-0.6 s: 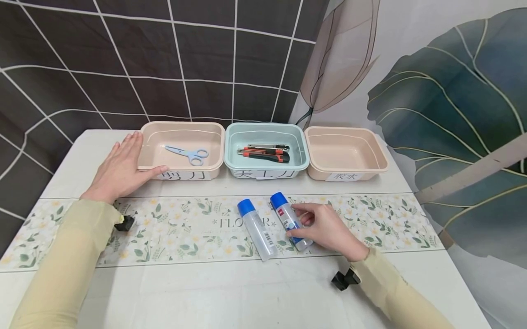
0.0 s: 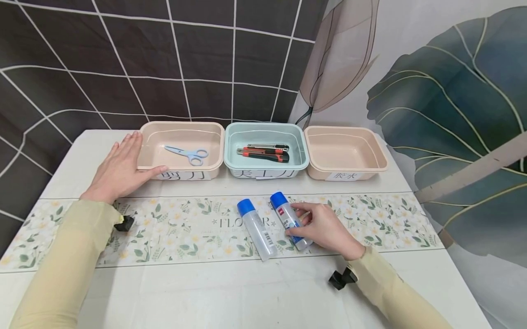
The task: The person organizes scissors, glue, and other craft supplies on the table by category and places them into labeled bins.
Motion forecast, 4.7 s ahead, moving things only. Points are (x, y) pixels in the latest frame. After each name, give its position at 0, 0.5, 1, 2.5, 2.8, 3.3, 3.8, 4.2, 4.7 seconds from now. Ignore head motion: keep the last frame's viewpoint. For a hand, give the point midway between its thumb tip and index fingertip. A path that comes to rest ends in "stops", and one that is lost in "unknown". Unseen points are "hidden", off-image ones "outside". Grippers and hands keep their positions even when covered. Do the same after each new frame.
glue bottle with blue printed label: (289, 220) (289, 220) (293, 213) (340, 154) (349, 139) (361, 120) (357, 123) (342, 146) (339, 157)
right hand: (292, 221) (293, 219) (296, 213) (346, 157) (357, 141) (366, 119) (360, 122) (347, 146) (346, 157)

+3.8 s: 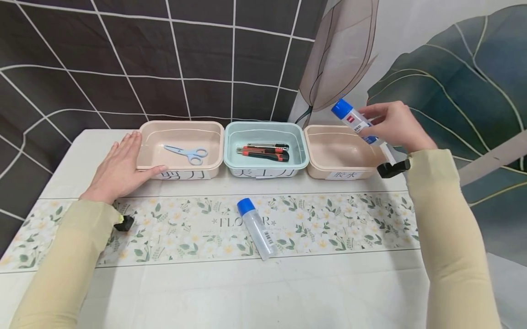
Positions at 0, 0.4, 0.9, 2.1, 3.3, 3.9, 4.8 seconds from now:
glue bottle with blue printed label: (357, 122) (342, 145) (339, 156) stops
right hand: (360, 121) (347, 145) (346, 156) (358, 127) (336, 157) (313, 177) (276, 211)

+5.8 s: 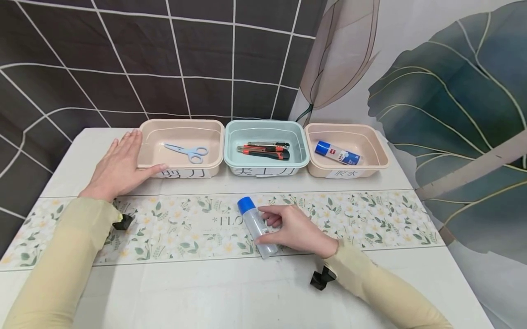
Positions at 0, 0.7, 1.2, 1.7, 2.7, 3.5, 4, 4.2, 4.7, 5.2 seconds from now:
clear glue bottle with blue cap: (257, 227) (256, 227) (256, 224) (266, 210) (307, 175) (353, 121) (348, 125) (345, 132) (341, 143) (338, 146)
right hand: (259, 226) (256, 224) (259, 221) (271, 210) (312, 178) (362, 122) (357, 127) (352, 134) (352, 138) (349, 130)

